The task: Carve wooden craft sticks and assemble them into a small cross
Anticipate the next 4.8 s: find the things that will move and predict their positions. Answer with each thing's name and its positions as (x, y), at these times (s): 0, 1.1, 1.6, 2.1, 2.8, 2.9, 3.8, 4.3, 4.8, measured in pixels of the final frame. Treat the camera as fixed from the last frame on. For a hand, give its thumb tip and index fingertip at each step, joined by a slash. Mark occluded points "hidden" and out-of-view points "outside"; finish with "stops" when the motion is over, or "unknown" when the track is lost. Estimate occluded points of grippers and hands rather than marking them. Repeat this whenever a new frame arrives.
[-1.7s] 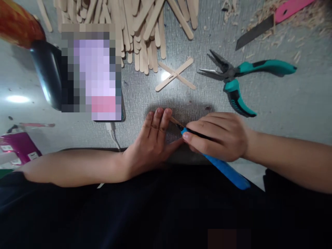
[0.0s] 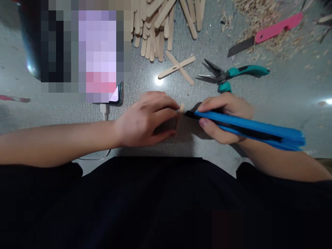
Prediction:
blue utility knife: (241, 126) (232, 131) (232, 132) (241, 129) (237, 130) (236, 130) (218, 153) (215, 152) (220, 154)
left hand: (173, 132)/(180, 119) (173, 128)/(190, 106) (173, 131)/(190, 106) (171, 131)/(191, 106) (171, 131)/(193, 107) (171, 131)/(193, 107) (170, 131)/(188, 105) stops
right hand: (196, 123)/(198, 115) (193, 125)/(190, 120) (191, 126)/(188, 125) (194, 126)/(194, 121) (194, 125)/(193, 122) (194, 124)/(193, 121) (187, 130)/(196, 136) (186, 130)/(191, 136) (186, 130)/(188, 135)

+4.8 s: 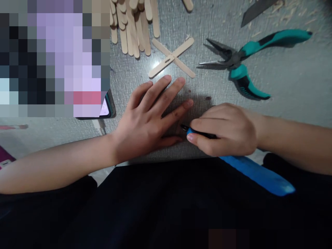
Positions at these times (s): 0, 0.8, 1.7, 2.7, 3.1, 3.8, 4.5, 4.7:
blue utility knife: (236, 160) (230, 161) (235, 163) (249, 99) (236, 120) (214, 141) (214, 147) (215, 147)
wooden craft stick: (180, 125) (180, 125) (179, 121) (182, 100) (182, 99) (180, 98) (184, 104) (185, 104)
left hand: (181, 138)/(193, 104) (178, 138)/(190, 102) (175, 134)/(189, 106) (197, 120)/(184, 122) (192, 118)/(186, 116) (188, 113)/(178, 128) (189, 118)/(181, 128) (188, 117)/(181, 128)
right hand: (191, 133)/(195, 137) (194, 135)/(200, 143) (200, 145)/(204, 146) (209, 139)/(274, 37) (221, 132)/(250, 108) (188, 121)/(191, 126) (183, 115)/(194, 131) (181, 115)/(194, 131)

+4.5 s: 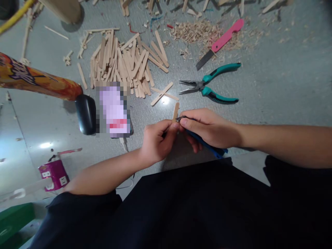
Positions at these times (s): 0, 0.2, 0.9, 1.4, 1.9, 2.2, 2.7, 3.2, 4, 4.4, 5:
blue utility knife: (202, 140) (203, 141) (207, 149) (209, 145) (207, 140) (206, 139) (205, 140) (206, 144) (207, 145) (209, 140) (207, 139)
right hand: (175, 123)/(185, 132) (174, 123)/(185, 132) (178, 125)/(192, 139) (176, 126)/(192, 137) (175, 128)/(188, 135) (176, 128)/(189, 134) (180, 123)/(188, 132) (181, 124)/(189, 134) (179, 123)/(192, 137) (175, 124)/(191, 135) (178, 123)/(189, 133)

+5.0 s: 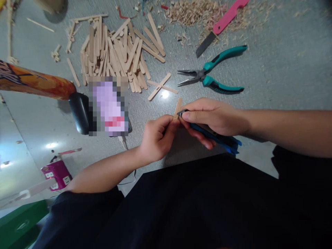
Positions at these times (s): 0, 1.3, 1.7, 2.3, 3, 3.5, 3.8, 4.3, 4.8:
blue utility knife: (209, 133) (208, 125) (209, 132) (209, 134) (209, 141) stops
left hand: (181, 121)/(180, 132) (182, 119)/(175, 129) (182, 119)/(176, 129) (182, 120)/(175, 130) (182, 121)/(178, 129) (180, 119)/(174, 121) (181, 118)/(174, 121) (182, 120)/(177, 108) (178, 120)/(183, 110)
right hand: (177, 118)/(190, 128) (180, 106)/(189, 117) (179, 117)/(190, 127) (179, 119)/(190, 129) (178, 121)/(193, 132) (176, 119)/(192, 129) (177, 119)/(190, 128) (172, 118)/(190, 128) (176, 117)/(186, 130)

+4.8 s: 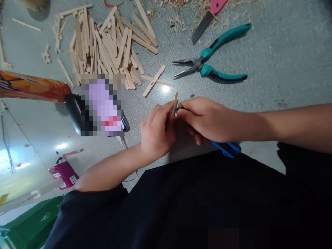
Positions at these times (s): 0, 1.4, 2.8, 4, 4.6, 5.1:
blue utility knife: (207, 135) (203, 128) (205, 125) (205, 124) (205, 125) (208, 128)
left hand: (175, 117)/(180, 105) (184, 125)/(174, 104) (183, 123)/(173, 103) (180, 117)/(175, 102) (181, 117)/(175, 106) (177, 118)/(175, 106)

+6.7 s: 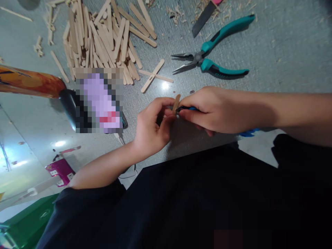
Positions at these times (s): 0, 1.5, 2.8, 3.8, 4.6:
blue utility knife: (214, 121) (206, 122) (205, 127) stops
wooden craft stick: (175, 106) (170, 101) (172, 102) (170, 101) (172, 103)
left hand: (179, 115)/(177, 106) (181, 112)/(174, 100) (174, 113)/(174, 102) (180, 111)/(171, 100) (179, 114)/(177, 103)
right hand: (177, 120)/(192, 124) (173, 111)/(185, 117) (173, 111)/(186, 120) (168, 110)/(184, 117) (172, 112)/(186, 120)

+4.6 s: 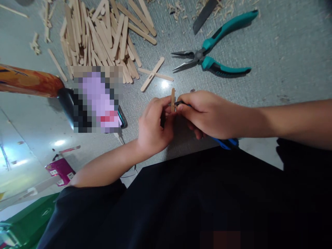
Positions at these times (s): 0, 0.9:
blue utility knife: (206, 127) (218, 123)
left hand: (180, 113)/(177, 102) (176, 112)/(170, 97)
right hand: (172, 111)/(187, 119) (179, 108)/(187, 115)

